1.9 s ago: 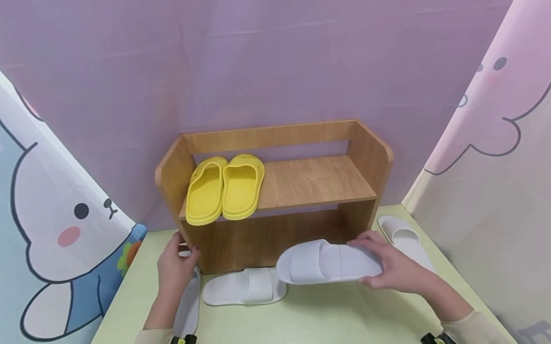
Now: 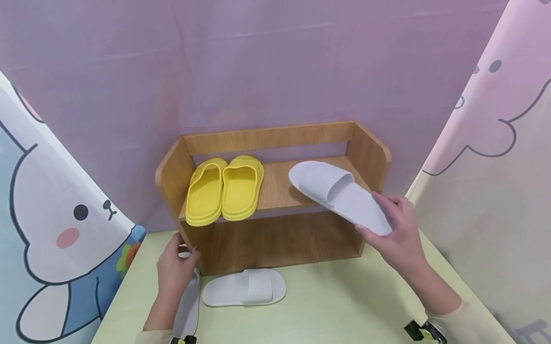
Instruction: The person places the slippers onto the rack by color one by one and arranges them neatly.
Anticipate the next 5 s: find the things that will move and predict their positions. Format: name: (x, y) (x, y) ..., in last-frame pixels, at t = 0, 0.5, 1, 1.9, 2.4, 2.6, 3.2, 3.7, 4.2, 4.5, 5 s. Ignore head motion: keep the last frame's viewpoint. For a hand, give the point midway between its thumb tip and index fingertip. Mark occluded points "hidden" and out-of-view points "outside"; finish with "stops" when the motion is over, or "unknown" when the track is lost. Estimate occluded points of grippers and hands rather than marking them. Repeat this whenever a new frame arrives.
light gray slipper: (340, 196) (341, 182) (336, 180) stops
right hand: (365, 212) (359, 200) (350, 195) (342, 190) (340, 193) (342, 194) (340, 195) (337, 196) (345, 206) (360, 211) (374, 215)

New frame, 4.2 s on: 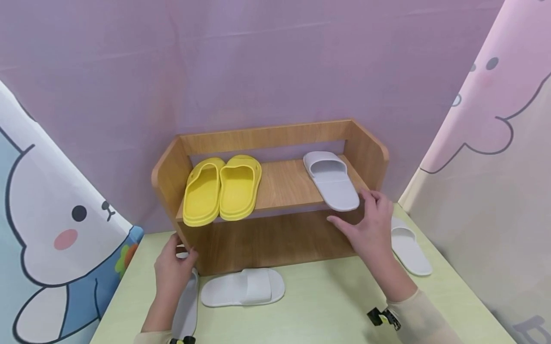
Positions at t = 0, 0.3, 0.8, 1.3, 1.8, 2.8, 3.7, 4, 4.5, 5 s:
light gray slipper: (188, 300) (188, 300) (188, 300) (188, 300) (188, 300) (188, 300) (188, 300) (188, 300) (183, 294) (182, 290)
left hand: (188, 242) (188, 241) (189, 241) (189, 242) (189, 241) (186, 257) (179, 286) (181, 292) (181, 299) (177, 306)
right hand: (342, 205) (357, 210) (371, 214) (366, 217) stops

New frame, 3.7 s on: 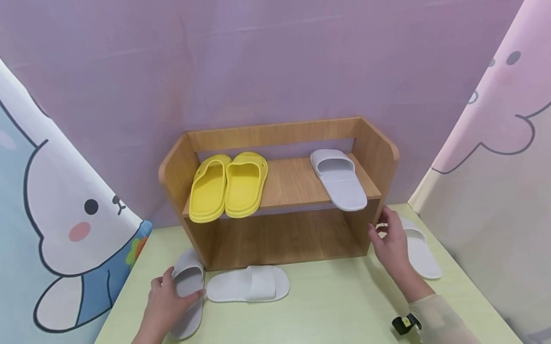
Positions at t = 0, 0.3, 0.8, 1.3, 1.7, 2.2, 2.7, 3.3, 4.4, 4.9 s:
light gray slipper: (188, 291) (188, 291) (187, 290) (186, 286) (178, 269) (171, 252) (162, 239) (153, 221) (125, 195) (176, 192)
left hand: (185, 281) (186, 287) (186, 294) (183, 300) (175, 285) (167, 269) (159, 257) (153, 241) (127, 224) (170, 220)

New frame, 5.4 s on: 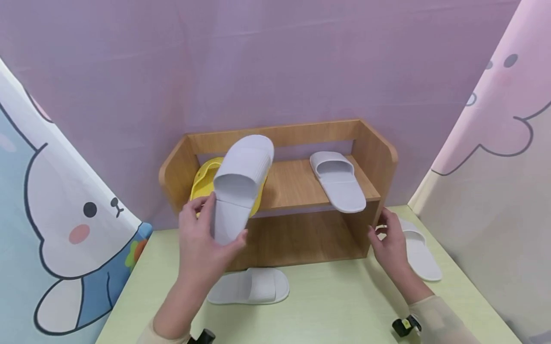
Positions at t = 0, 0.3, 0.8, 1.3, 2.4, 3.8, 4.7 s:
light gray slipper: (240, 190) (258, 186) (280, 183) (287, 179) (293, 181) (299, 182) (298, 184)
left hand: (228, 213) (247, 208) (272, 203) (281, 197) (292, 201) (301, 202) (290, 225)

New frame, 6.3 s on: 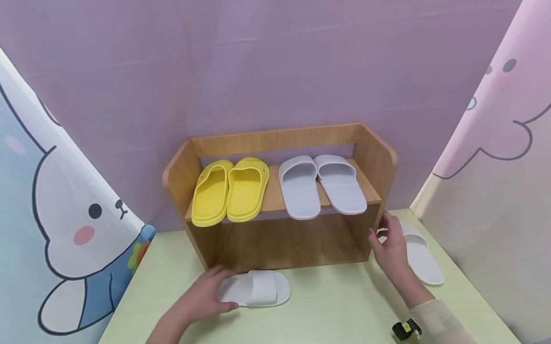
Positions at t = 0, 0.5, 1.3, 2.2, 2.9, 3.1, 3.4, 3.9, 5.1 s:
white slipper: (250, 289) (249, 289) (252, 291) (253, 280) (247, 256) (245, 253) (242, 250) stops
left hand: (236, 290) (227, 294) (233, 300) (231, 291) (231, 274) (231, 271) (232, 269) (235, 264) (233, 263)

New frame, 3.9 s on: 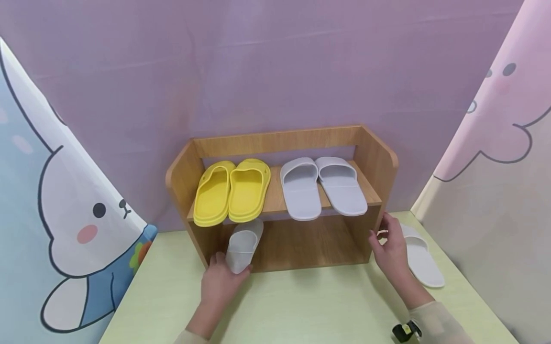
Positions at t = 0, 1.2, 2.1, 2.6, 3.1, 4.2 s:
left hand: (236, 264) (235, 263) (237, 264) (234, 264) (213, 275) (203, 248)

